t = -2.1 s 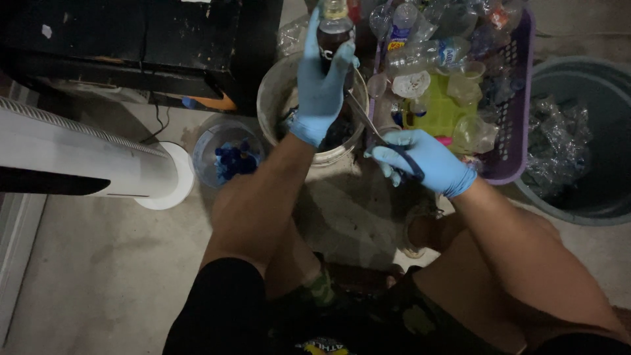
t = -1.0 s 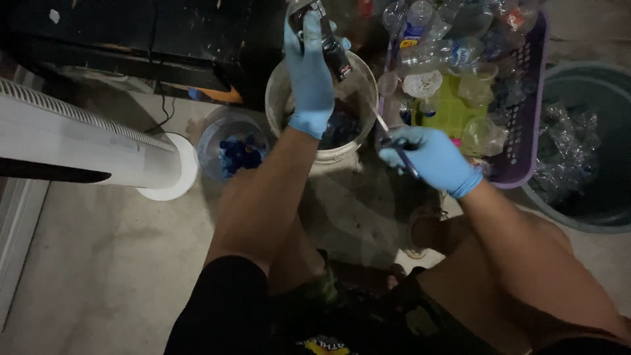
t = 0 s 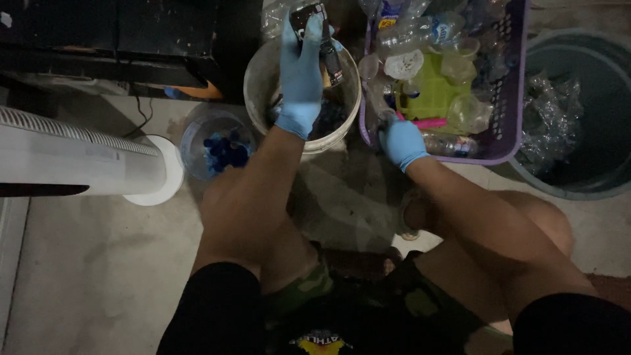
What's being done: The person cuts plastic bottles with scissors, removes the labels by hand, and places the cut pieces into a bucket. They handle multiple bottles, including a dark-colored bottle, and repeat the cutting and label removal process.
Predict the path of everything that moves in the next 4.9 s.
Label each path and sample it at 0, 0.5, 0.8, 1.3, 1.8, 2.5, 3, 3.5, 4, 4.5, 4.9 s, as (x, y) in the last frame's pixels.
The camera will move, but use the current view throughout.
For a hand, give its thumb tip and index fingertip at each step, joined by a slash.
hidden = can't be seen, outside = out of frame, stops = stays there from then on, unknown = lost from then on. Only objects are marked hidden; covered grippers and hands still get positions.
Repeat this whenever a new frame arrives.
dark-handled scissors: (381, 126) (371, 129) (394, 135) stops
small clear plastic coffee bottle: (320, 42) (331, 44) (346, 50) (414, 60) (423, 64) (418, 70) (424, 66) (425, 68) (420, 68) (420, 66) (430, 64)
black ABC coffee label: (322, 44) (333, 46) (347, 54) (414, 60) (423, 64) (418, 68) (425, 64) (426, 67) (420, 66) (420, 65) (430, 63)
left hand: (314, 27)/(314, 7) (329, 35)/(333, 22) (333, 47)/(346, 54) (403, 109)/(403, 92) (397, 102)/(404, 97) (392, 109)/(396, 96) (405, 111)/(408, 94) (401, 108)/(405, 96) (393, 108)/(399, 99) (386, 101)/(385, 93) (399, 107)/(399, 97)
right hand: (383, 132)/(386, 119) (375, 138)/(383, 135) (375, 92)/(375, 85) (422, 76)/(410, 74) (419, 79)/(413, 64) (414, 82)/(409, 84) (423, 81)/(416, 66) (424, 80)/(417, 72) (418, 83)/(412, 72) (415, 85)/(408, 66) (428, 82)/(417, 65)

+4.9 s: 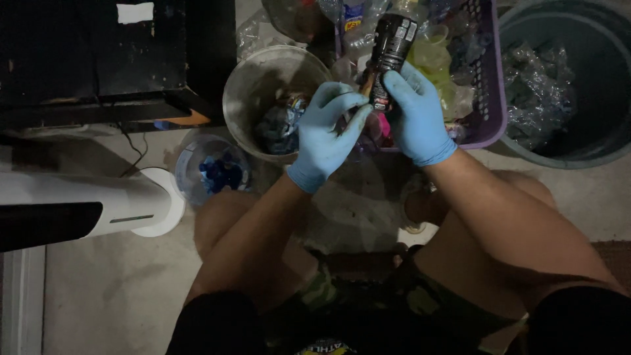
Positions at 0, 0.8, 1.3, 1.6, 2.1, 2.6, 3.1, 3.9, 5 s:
small clear plastic coffee bottle: (387, 61) (383, 66) (382, 65) (382, 67) (386, 68) (385, 71) (388, 73) (407, 82) (390, 80)
black ABC coffee label: (387, 60) (383, 65) (382, 64) (382, 65) (387, 64) (387, 67) (387, 71) (408, 78) (391, 76)
left hand: (366, 109)/(363, 100) (358, 108)/(353, 97) (361, 108)/(358, 100) (357, 105)/(354, 100) (367, 111)/(364, 104) (357, 102)/(353, 98) (367, 109)/(356, 80) (369, 107)/(365, 110) (363, 117)/(363, 106)
right hand: (390, 79)/(377, 64) (383, 85)/(372, 71) (381, 84)/(371, 72) (382, 87)/(371, 72) (376, 83)/(374, 67) (376, 83)/(376, 69) (382, 86)/(385, 70) (375, 77)/(385, 65) (386, 79)/(383, 68)

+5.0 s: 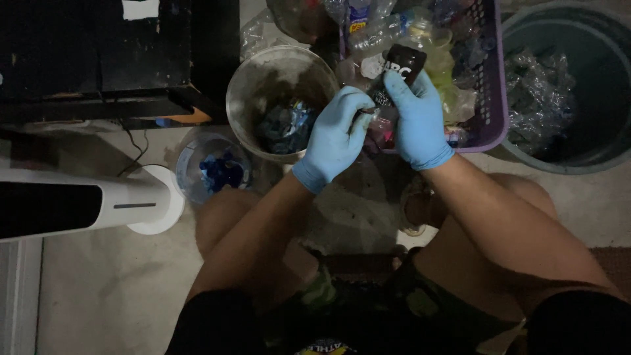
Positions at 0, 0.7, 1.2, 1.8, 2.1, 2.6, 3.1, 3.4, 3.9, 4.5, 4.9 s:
small clear plastic coffee bottle: (396, 81) (387, 83) (395, 84) (382, 85) stops
black ABC coffee label: (397, 77) (385, 79) (393, 78) (376, 83) (374, 83) (368, 91) (367, 90) (370, 91) (370, 96) (366, 100) (367, 112)
left hand: (369, 118)/(369, 106) (379, 117)/(368, 114) (390, 130)/(363, 105) (351, 112)/(351, 94) (383, 127)/(368, 99) (362, 123)/(364, 113) (378, 119)/(364, 109) (368, 115)/(361, 104) (348, 102)/(344, 104) (377, 139)/(365, 98) (352, 111)/(358, 104)
right hand: (393, 80)/(390, 69) (379, 89)/(385, 61) (389, 80)/(387, 66) (381, 90)/(374, 78) (375, 84)/(377, 73) (363, 90)/(367, 69) (373, 80)/(370, 69) (379, 88)/(373, 68) (386, 85)/(375, 63) (384, 89)/(373, 68) (378, 91)/(373, 77)

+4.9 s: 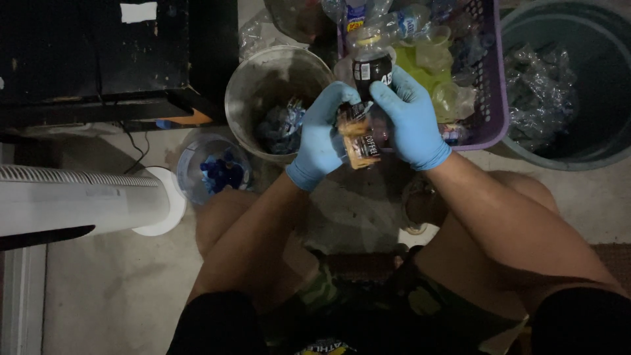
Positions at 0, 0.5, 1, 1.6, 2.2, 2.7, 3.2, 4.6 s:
small clear plastic coffee bottle: (376, 86) (377, 87) (376, 90) (372, 91) (380, 93) (377, 91) (374, 91) (374, 101)
black ABC coffee label: (364, 110) (370, 118) (374, 117) (370, 109) (367, 121) (369, 115) (366, 118) (368, 131)
left hand: (349, 110)/(355, 102) (368, 121)/(361, 107) (366, 126)/(362, 108) (372, 121)/(356, 107) (363, 126)/(358, 112) (365, 120)/(362, 110) (355, 127)/(354, 102) (369, 121)/(364, 118)
right hand: (375, 89)/(370, 75) (378, 88)/(372, 69) (381, 91)/(373, 69) (387, 132)/(393, 76) (382, 80)/(380, 75) (375, 92)/(377, 61) (366, 90)/(374, 78) (361, 94)/(366, 74)

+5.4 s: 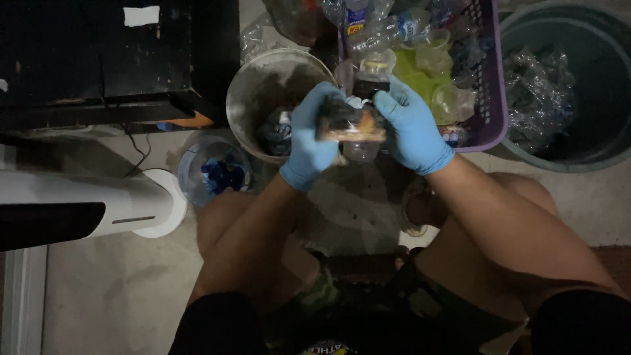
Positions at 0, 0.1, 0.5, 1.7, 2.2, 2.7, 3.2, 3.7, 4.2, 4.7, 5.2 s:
black ABC coffee label: (352, 118) (336, 139) (355, 134) (357, 131) (387, 117) (373, 111) (378, 110) (344, 86) (359, 97) (361, 95) (348, 83)
left hand: (344, 128)/(344, 102) (362, 132)/(347, 103) (366, 110)/(352, 113) (353, 119)/(348, 107) (362, 119)/(351, 113) (341, 104)/(346, 109) (350, 122)/(344, 100) (324, 98)/(316, 82) (347, 95)/(336, 84) (340, 105)/(333, 85) (327, 110)/(321, 79)
right hand: (362, 92)/(370, 72) (361, 84)/(370, 66) (363, 98)/(370, 79) (360, 92)/(361, 74) (395, 103)/(382, 80) (379, 115)/(388, 110) (386, 102)/(392, 87) (360, 105)/(368, 99) (361, 102)/(367, 92) (365, 102)/(372, 83) (362, 102)/(363, 96)

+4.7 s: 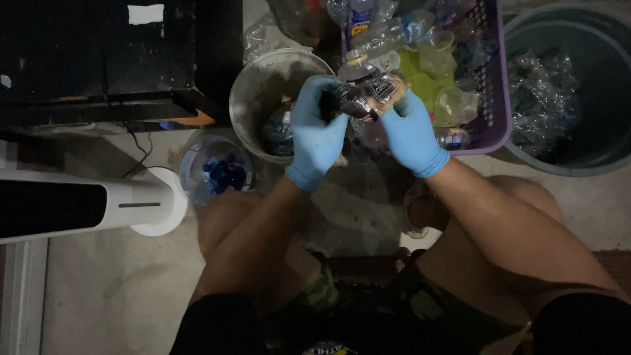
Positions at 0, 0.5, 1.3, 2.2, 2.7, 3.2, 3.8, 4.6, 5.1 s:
small clear plastic coffee bottle: (367, 102) (372, 108) (369, 104) (383, 99) (382, 107) (383, 108) (372, 111) (342, 124) (344, 111)
black ABC coffee label: (367, 97) (354, 85) (366, 92) (357, 81) (309, 66) (291, 122) (295, 122) hidden hidden
left hand: (345, 107)/(340, 86) (332, 111)/(328, 80) (344, 100)/(344, 86) (324, 101)/(325, 70) (300, 87)/(296, 79) (290, 123)/(286, 130) (290, 106)/(289, 110) (345, 106)/(362, 83) (358, 87)/(361, 76)
right hand: (370, 104)/(378, 85) (368, 104)/(369, 98) (364, 110)/(368, 86) (377, 89)/(383, 84) (369, 112)/(371, 88) (369, 127)/(385, 84) (355, 129)/(375, 102) (363, 144)/(333, 150) (336, 135)/(339, 129)

